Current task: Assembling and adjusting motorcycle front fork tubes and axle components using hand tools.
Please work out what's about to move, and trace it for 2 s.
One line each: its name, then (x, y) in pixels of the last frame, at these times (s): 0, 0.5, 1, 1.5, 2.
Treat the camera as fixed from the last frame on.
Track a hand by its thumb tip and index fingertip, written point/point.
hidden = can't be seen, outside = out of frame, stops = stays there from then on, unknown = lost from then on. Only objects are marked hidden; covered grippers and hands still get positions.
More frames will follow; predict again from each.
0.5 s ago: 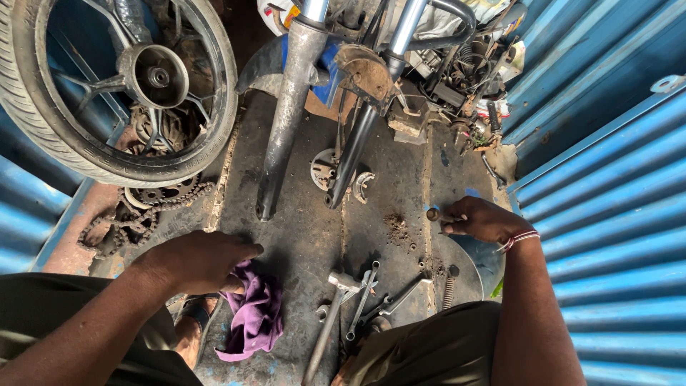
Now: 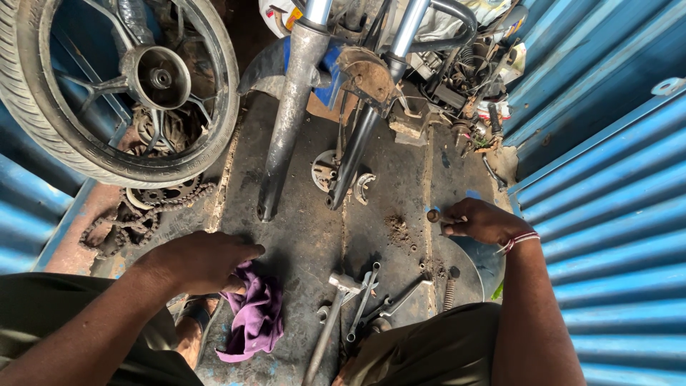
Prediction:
long dark metal rod: (443, 219) (443, 218) (459, 166) (405, 174) (404, 170)
right hand: (443, 232)/(452, 224) (443, 231)/(447, 220) (449, 168)/(450, 161) (392, 175)/(389, 168) (399, 173)/(391, 162)

